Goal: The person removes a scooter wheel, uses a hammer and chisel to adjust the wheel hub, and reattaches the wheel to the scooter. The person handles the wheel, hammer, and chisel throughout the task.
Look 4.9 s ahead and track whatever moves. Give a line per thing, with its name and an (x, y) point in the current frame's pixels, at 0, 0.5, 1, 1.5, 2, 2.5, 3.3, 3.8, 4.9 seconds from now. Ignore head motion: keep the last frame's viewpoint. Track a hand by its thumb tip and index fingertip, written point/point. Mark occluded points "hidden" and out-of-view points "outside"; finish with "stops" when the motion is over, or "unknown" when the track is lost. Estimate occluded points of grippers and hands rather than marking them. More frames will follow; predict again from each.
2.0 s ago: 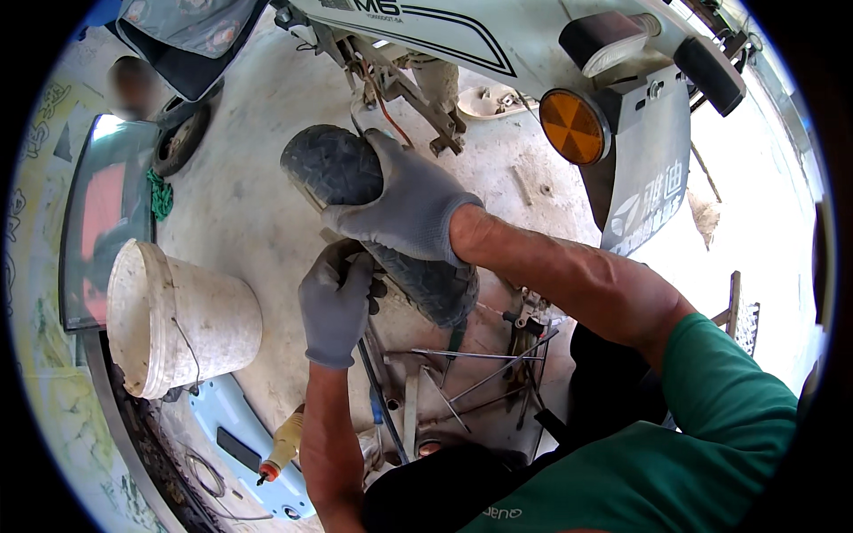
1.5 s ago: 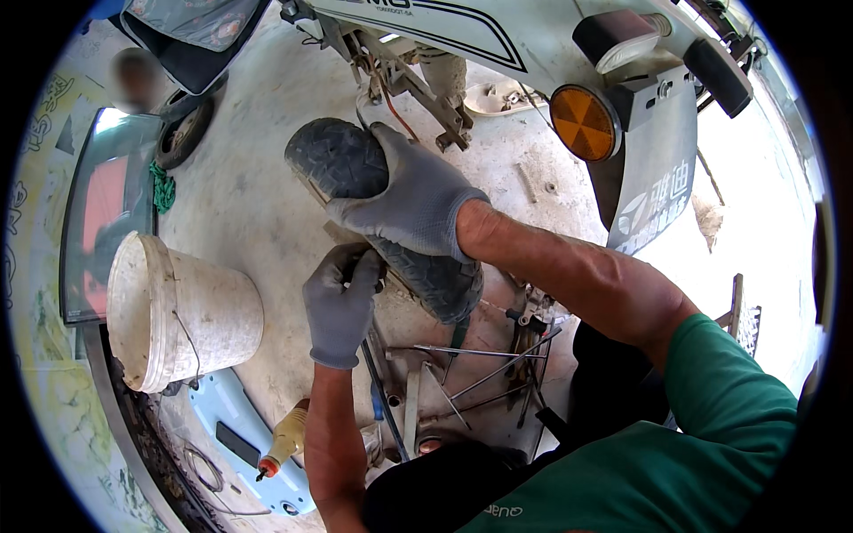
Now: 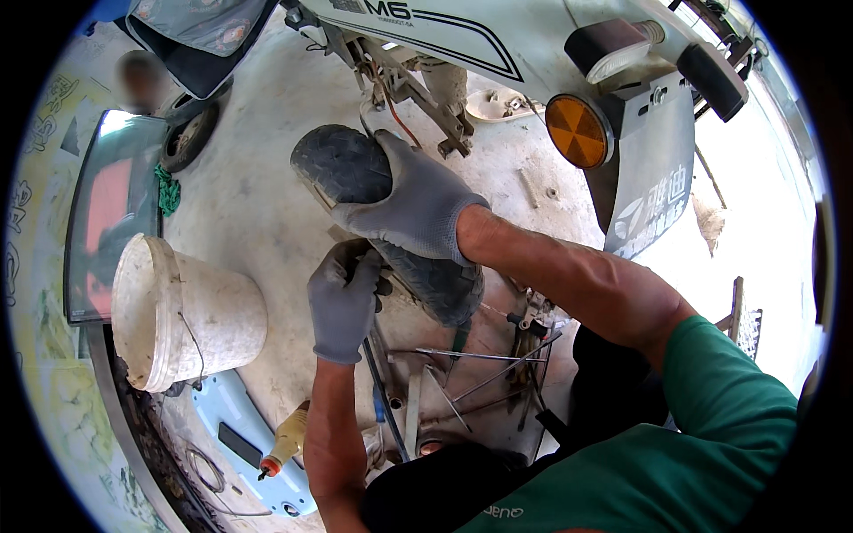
thin metal rod with bracket: hidden hidden hidden hidden (351, 291) (351, 291) (351, 291) (351, 291) (336, 253)
left hand: (372, 254)/(375, 250) (370, 262)/(376, 261) (370, 275)/(373, 268) (374, 265)/(374, 260) (322, 292)/(329, 290) (310, 331)/(315, 328) (291, 335)/(290, 332) (374, 310)/(379, 304) (346, 283)/(339, 280)
right hand: (347, 217)/(382, 149) (348, 217)/(384, 143) (345, 218)/(381, 148) (346, 217)/(382, 145) (342, 219)/(373, 155) (346, 214)/(375, 145) (347, 215)/(382, 135) (348, 211)/(374, 144) (362, 204)/(380, 152)

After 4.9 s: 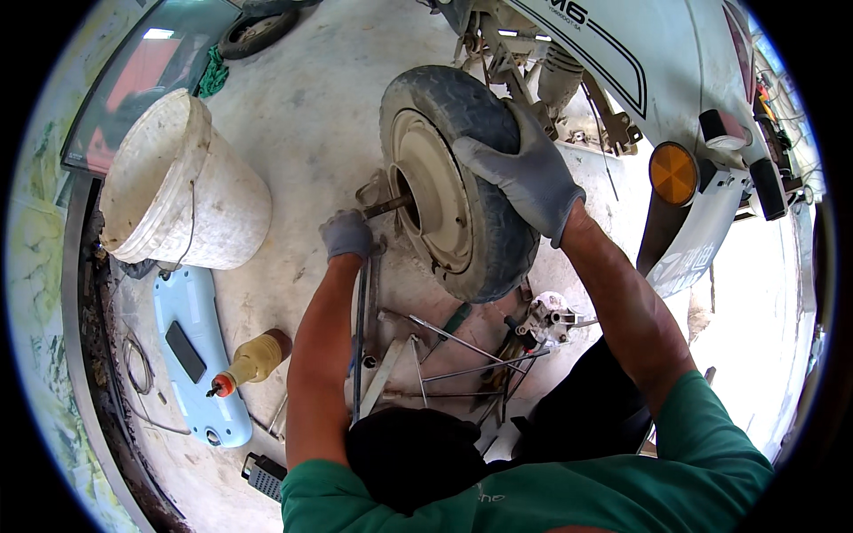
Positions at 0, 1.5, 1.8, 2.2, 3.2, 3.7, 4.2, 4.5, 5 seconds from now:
scooter wheel with black tire: (456, 184) (450, 187) (453, 185) (457, 184) (457, 184) (446, 175) (422, 173) (430, 177) (417, 164)
thin metal rod with bracket: (369, 193) (282, 196) stops
left hand: (364, 226)/(357, 221) (289, 235)/(283, 225) (274, 244)/(263, 236) (299, 223)/(295, 216) (433, 254)/(469, 250) (395, 241)/(417, 232) (347, 217)/(354, 225) (354, 227)/(366, 225) (344, 197)/(359, 194)
right hand: (464, 146)/(485, 114) (461, 141)/(484, 111) (460, 143)/(481, 109) (455, 145)/(480, 113) (460, 160)/(498, 103) (478, 156)/(509, 122) (486, 152)/(493, 150) (483, 159)/(501, 154) (475, 143)/(474, 141)

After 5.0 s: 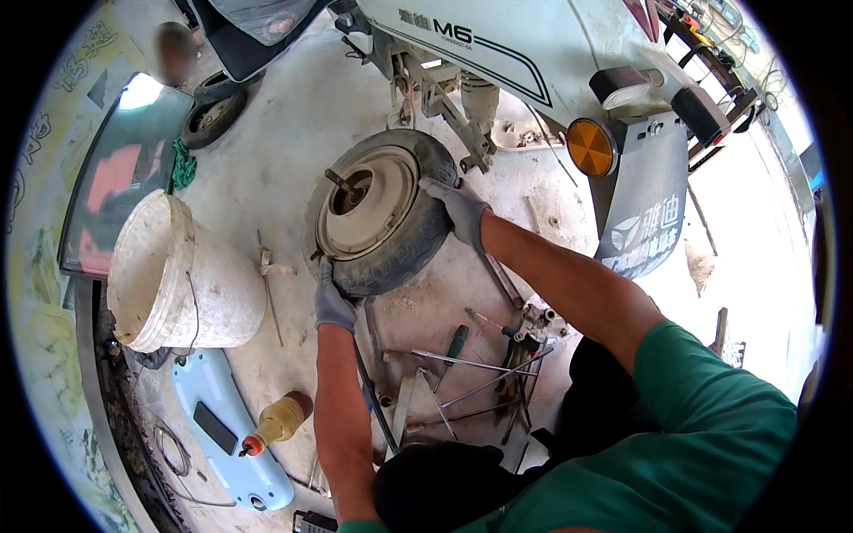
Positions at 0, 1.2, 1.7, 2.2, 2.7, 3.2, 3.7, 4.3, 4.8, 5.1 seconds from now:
scooter wheel with black tire: (381, 212) (382, 217) (362, 208) stops
long steel pry bar: (373, 397) (327, 349) outside hidden (109, 356) (199, 183) (250, 157) (254, 106) (263, 172) (243, 142)
left hand: (324, 260)/(337, 254) (323, 345)/(333, 356) (410, 460)/(398, 438) unknown
right hand: (424, 179)/(424, 176) (427, 208)/(443, 200) (492, 421)/(487, 452) outside outside/(376, 490) (272, 305)/(292, 344) (305, 211)/(297, 236) (280, 127)/(274, 135) (252, 155)/(276, 199) (234, 141)/(260, 179)

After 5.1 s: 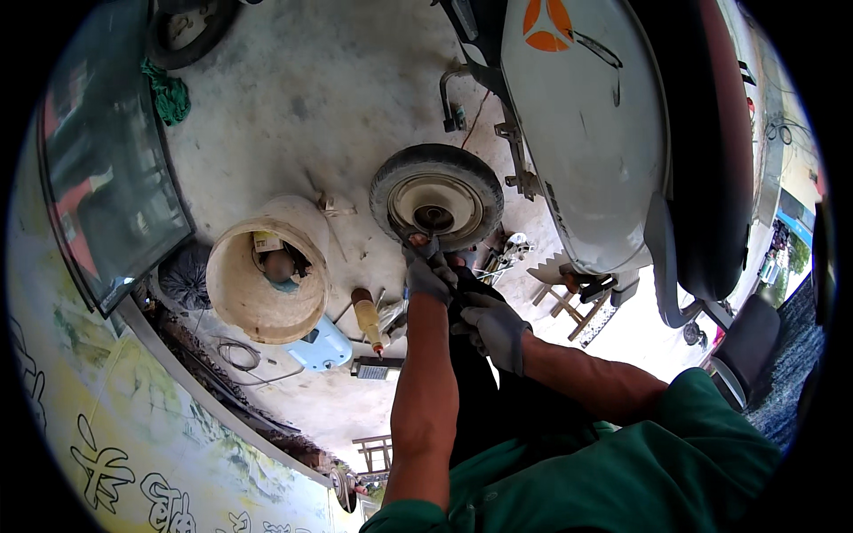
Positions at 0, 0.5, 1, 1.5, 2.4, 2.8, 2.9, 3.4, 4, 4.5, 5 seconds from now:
long steel pry bar: (457, 296) (457, 288) (457, 287) (442, 269) (452, 272) (455, 278) (456, 279) (468, 291) (472, 311) (461, 279) (466, 279)
left hand: (423, 251)/(430, 250) (419, 239)/(431, 240) (408, 234)/(417, 239) (414, 232)/(412, 233) (418, 231)/(420, 231) (418, 233)/(419, 234) (418, 234)/(421, 236) (422, 246)/(440, 247) (427, 258)/(444, 260) (423, 235)/(431, 237) (424, 237)/(427, 240)
right hand: (465, 311)/(457, 299) (463, 304)/(455, 294) (472, 307)/(466, 304) (439, 291)/(441, 292) (456, 301)/(453, 295) (461, 300)/(457, 292) (463, 305)/(459, 297) (487, 322)/(484, 304) (485, 342)/(484, 318) (474, 301)/(468, 297) (477, 302)/(470, 291)

